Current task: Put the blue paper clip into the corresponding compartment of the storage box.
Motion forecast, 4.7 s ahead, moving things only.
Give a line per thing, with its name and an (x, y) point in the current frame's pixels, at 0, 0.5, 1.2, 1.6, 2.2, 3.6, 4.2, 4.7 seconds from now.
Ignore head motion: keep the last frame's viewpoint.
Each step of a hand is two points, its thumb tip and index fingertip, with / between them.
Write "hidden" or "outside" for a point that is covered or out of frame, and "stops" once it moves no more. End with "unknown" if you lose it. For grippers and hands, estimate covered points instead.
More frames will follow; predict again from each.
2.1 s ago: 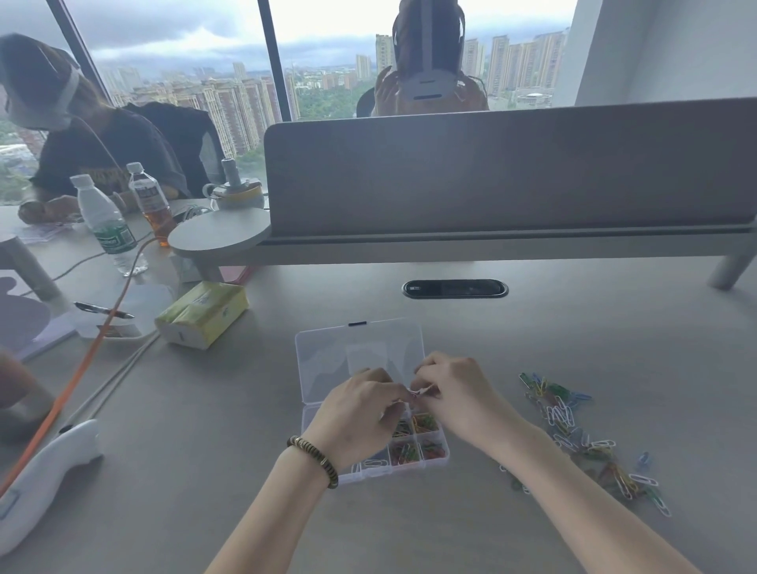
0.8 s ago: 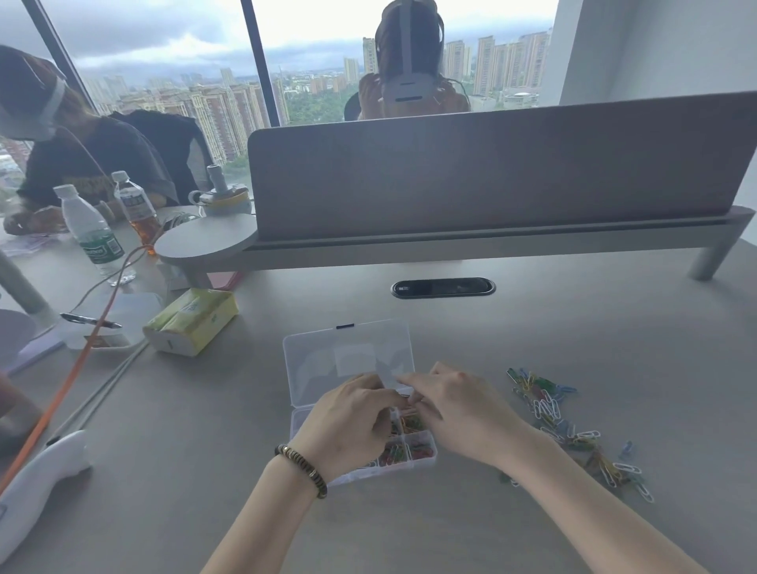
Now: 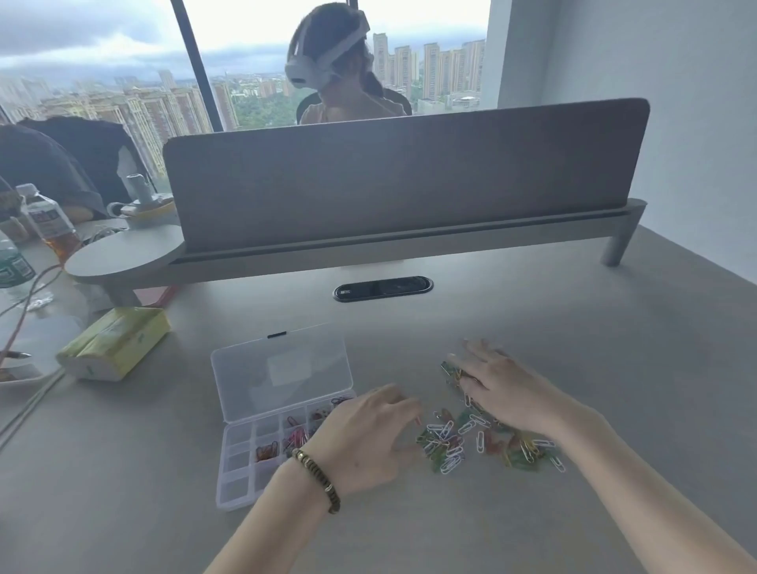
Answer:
pile of colored paper clips: (483, 432) (500, 431) (504, 434) (478, 442) stops
handful of mixed paper clips: hidden hidden hidden (460, 399) (304, 384) (259, 430) (255, 443) (262, 431)
handful of mixed paper clips: hidden hidden hidden (503, 408) (468, 383) (290, 440) stops
left hand: (422, 444)/(428, 412) (465, 454)/(463, 408) (475, 421)/(483, 420) (464, 401)/(471, 404) (310, 390)/(315, 390) (272, 432)/(275, 432) (248, 444)/(270, 438) (262, 430)/(273, 424)
right hand: (461, 374)/(445, 354) (497, 412)/(475, 395) (483, 428)/(484, 411) (508, 410)/(500, 410) (467, 389)/(458, 393) (287, 455)/(284, 455) (286, 452)/(277, 455) (283, 447)/(275, 444)

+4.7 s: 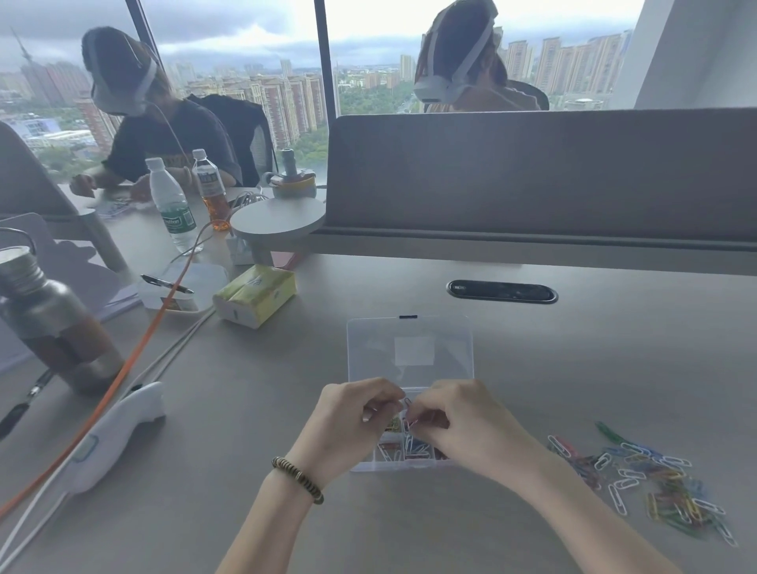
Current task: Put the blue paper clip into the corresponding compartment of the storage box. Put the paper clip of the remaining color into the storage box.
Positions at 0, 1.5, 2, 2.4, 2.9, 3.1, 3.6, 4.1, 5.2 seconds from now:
pile of colored paper clips: (645, 477) (645, 477) (645, 477) (645, 477) (645, 477) (659, 482) (650, 474) stops
handful of mixed paper clips: hidden hidden hidden hidden hidden hidden hidden (599, 452) (390, 434)
handful of mixed paper clips: hidden hidden hidden hidden hidden hidden hidden (678, 468) (449, 435)
left hand: (393, 405)/(404, 401) (400, 424)/(420, 428) (426, 421)/(438, 401) (433, 417)/(443, 405) (558, 479)/(590, 441) (576, 495)/(589, 446) (596, 453)/(590, 457) (606, 455)/(602, 457) (405, 442)/(408, 440)
right hand: (412, 426)/(404, 421) (489, 421)/(487, 421) (560, 426)/(560, 431) (590, 426)/(587, 429) (713, 549)/(690, 453) (690, 545)/(683, 485) (655, 487)/(643, 468) (696, 486)/(665, 477) (444, 442)/(436, 433)

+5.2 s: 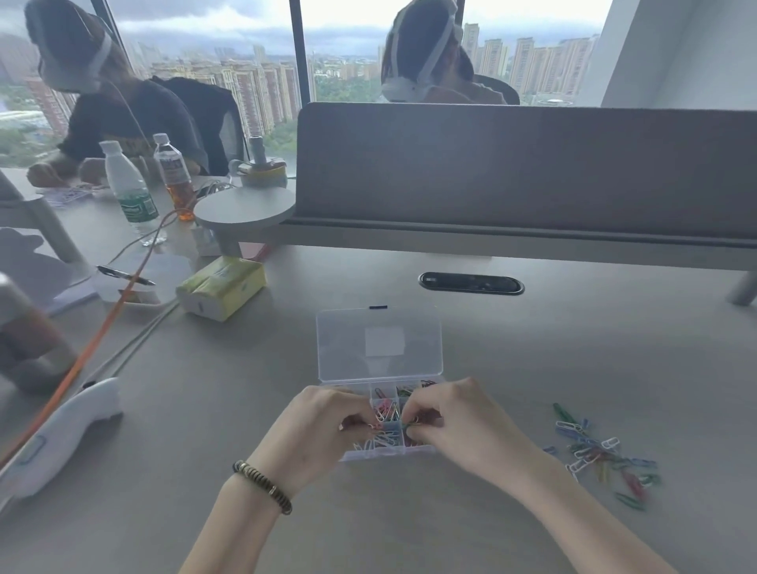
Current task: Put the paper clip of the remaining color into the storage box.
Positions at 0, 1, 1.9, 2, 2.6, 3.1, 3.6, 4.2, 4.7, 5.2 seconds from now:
pile of colored paper clips: (601, 456) (601, 456) (601, 456) (601, 456) (601, 456) (592, 452) (593, 441) (597, 452) (594, 459) (594, 459)
bunch of green and blue paper clips: hidden hidden hidden hidden hidden hidden hidden hidden (552, 412) (386, 372)
small bunch of paper clips: hidden hidden hidden hidden hidden hidden hidden hidden (626, 430) (448, 378)
left hand: (373, 431)/(375, 429) (371, 434)/(378, 435) (355, 431)/(362, 444) (356, 428)/(365, 441) (551, 479)/(535, 439) (549, 449)/(562, 441) (577, 453)/(601, 420) (572, 448)/(569, 445) (547, 414)/(548, 413) (389, 375)/(388, 378)
right hand: (411, 430)/(404, 422) (400, 423)/(393, 418) (422, 413)/(402, 406) (434, 410)/(413, 406) (622, 463)/(640, 450) (616, 486)/(622, 479) (578, 482)/(593, 442) (616, 456)/(596, 451) (625, 432)/(650, 438) (442, 385)/(433, 378)

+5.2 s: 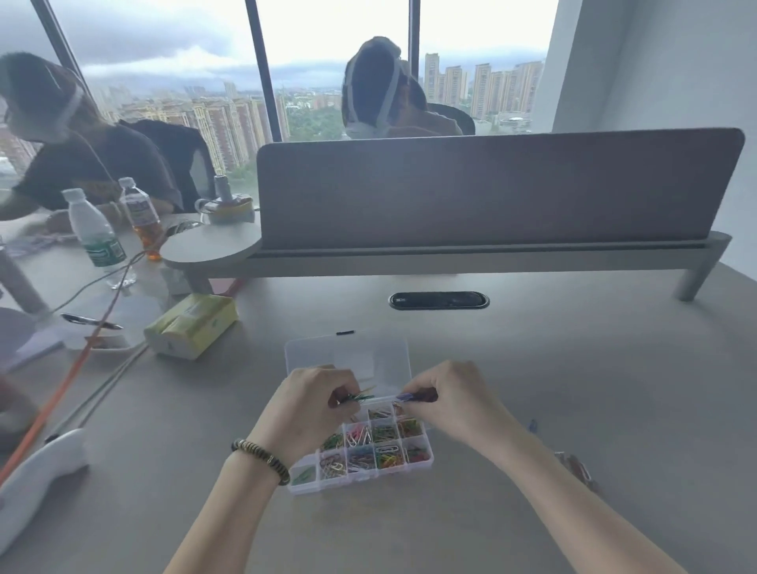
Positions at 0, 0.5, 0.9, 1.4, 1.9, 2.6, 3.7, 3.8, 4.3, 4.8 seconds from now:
clear plastic storage box: (354, 408) (354, 408) (354, 408) (354, 408) (354, 408) (354, 408) (353, 405) (357, 403) (371, 405) (371, 405)
pile of colored paper clips: (572, 465) (572, 465) (572, 465) (572, 465) (572, 465) (572, 465) (572, 465) (572, 465) (572, 465) (553, 452)
bunch of green and blue paper clips: (352, 396) (347, 406) (353, 408) (356, 406) (355, 413) (355, 413) hidden hidden hidden hidden
small bunch of paper clips: (412, 396) (379, 401) (378, 402) (377, 398) hidden hidden hidden hidden hidden hidden
left hand: (356, 399)/(355, 402) (357, 409)/(354, 407) (361, 406)/(370, 399) (364, 406)/(373, 400) (334, 402)/(345, 406) (327, 408)/(335, 413) (373, 434)/(363, 426) (381, 437)/(368, 424) (497, 454)/(492, 444) (514, 457)/(531, 435)
right hand: (406, 404)/(398, 397) (382, 405)/(370, 405) (381, 405)/(367, 379) (371, 395)/(367, 400) (373, 400)/(375, 408) (364, 398)/(358, 393) (485, 409)/(451, 408) (520, 418)/(484, 414) (588, 518)/(584, 452) (563, 459)/(556, 452)

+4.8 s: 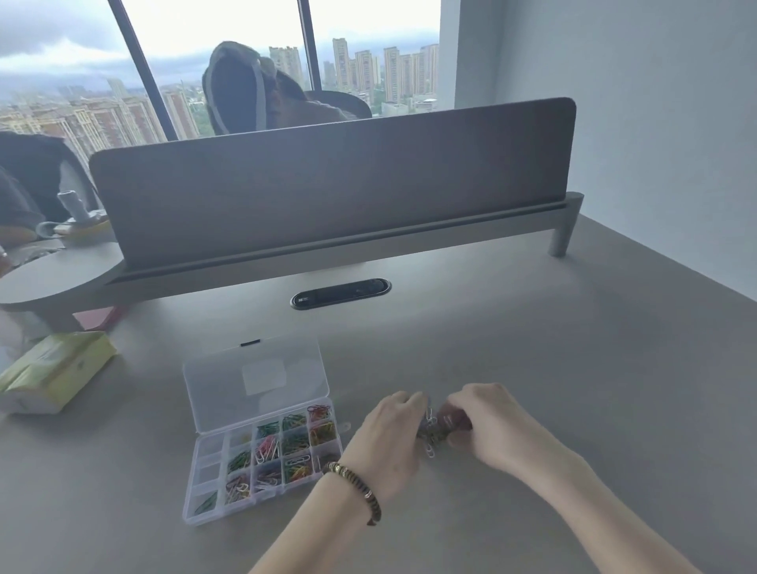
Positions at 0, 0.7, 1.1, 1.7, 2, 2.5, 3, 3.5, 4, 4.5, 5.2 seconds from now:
few reddish paper clips: hidden hidden (424, 422) (259, 391) (226, 436) (214, 450) (222, 448) (208, 467) (227, 466) hidden hidden
few mixed paper clips: hidden hidden (443, 423) (347, 411) (291, 428) (305, 436) (316, 454) (310, 445) (317, 448) hidden hidden
left hand: (408, 438)/(423, 413) (417, 423)/(427, 423) (419, 420)/(414, 420) (249, 397)/(259, 398) (218, 443)/(228, 441) (204, 459)/(212, 460) (216, 458)/(226, 458) (206, 470)/(214, 472) (237, 474)/(249, 452) (225, 481)/(236, 475) (247, 478)/(262, 478)
right hand: (453, 429)/(448, 423) (454, 427)/(435, 425) (460, 435)/(446, 432) (346, 416)/(350, 419) (298, 433)/(289, 433) (316, 434)/(303, 438) (312, 458)/(308, 454) (319, 453)/(306, 445) (318, 451)/(303, 439) (314, 451)/(312, 450) (386, 414)/(386, 407)

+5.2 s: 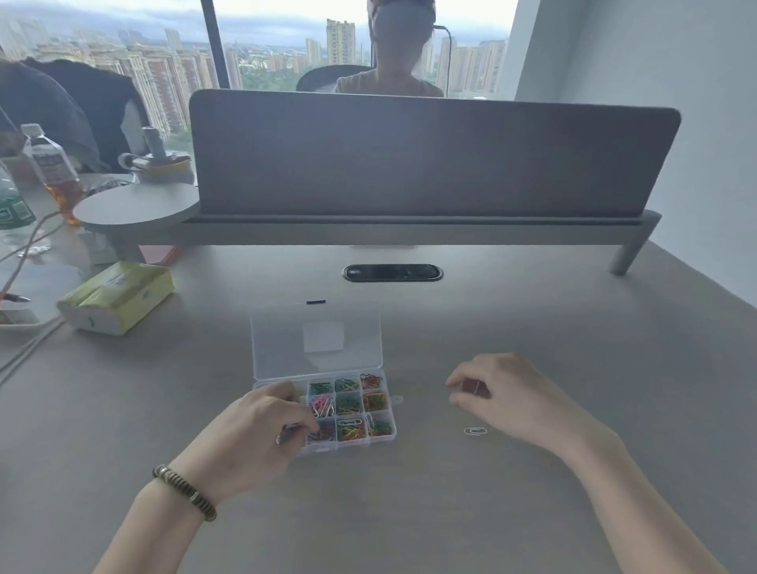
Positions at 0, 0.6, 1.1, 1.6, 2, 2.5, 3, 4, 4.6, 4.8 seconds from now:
blue paper clip: (475, 394) (475, 394) (474, 392) (474, 391) (473, 390) (497, 407) (494, 404) (347, 397) hidden hidden
left hand: (306, 428)/(321, 431) (478, 421)/(473, 416) (478, 417)/(471, 411) (458, 421)/(468, 426) (478, 413)/(476, 400) (470, 420)/(477, 422) (484, 416)/(475, 414) (293, 373)/(293, 378) (336, 399)/(339, 388) (330, 399)/(331, 396)
right hand: (449, 394)/(446, 388) (515, 427)/(496, 425) (517, 430)/(501, 415) (476, 403)/(467, 405) (488, 397)/(473, 386) (514, 405)/(501, 411) (507, 408)/(498, 406) (359, 393)/(341, 395) (395, 388)/(377, 391) (394, 393)/(381, 396)

